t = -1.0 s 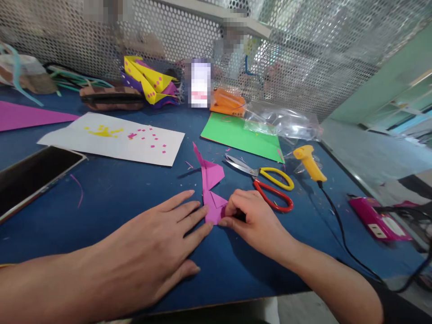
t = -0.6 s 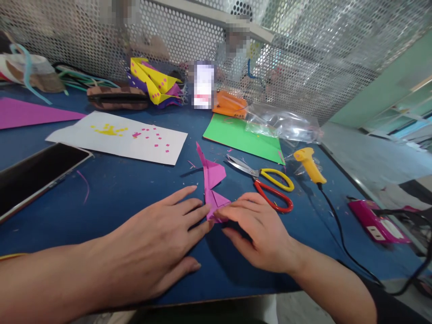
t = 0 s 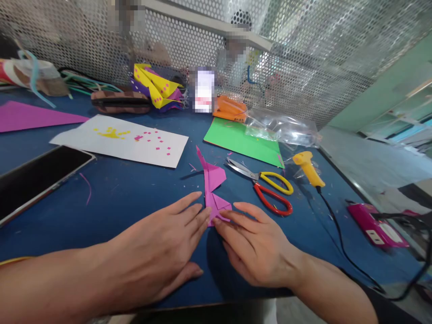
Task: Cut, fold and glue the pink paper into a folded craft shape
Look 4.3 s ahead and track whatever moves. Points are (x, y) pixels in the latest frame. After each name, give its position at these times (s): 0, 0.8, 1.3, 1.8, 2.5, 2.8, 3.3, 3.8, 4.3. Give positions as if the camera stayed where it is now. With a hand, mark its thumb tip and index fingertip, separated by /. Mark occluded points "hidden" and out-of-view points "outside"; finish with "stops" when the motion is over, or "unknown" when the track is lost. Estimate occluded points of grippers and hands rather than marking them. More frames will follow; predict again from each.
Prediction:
pink folded paper glasses: (213, 191) (213, 191) (213, 191) (213, 191) (212, 189) (209, 183) (213, 185) (222, 180) (212, 169)
left hand: (207, 268)/(214, 225) (207, 281)/(218, 228) (209, 278)/(216, 226) (207, 265)/(213, 234) (196, 198)/(202, 199) (198, 206)/(212, 208) (210, 208)/(216, 209) (180, 153)/(191, 162) (174, 159)/(181, 159)
right hand: (227, 242)/(214, 227) (229, 246)/(216, 239) (232, 248)/(220, 240) (236, 248)/(221, 237) (210, 224)/(214, 198) (210, 202)/(212, 206) (211, 211)/(218, 210) (261, 167)/(255, 175) (250, 162)/(239, 170)

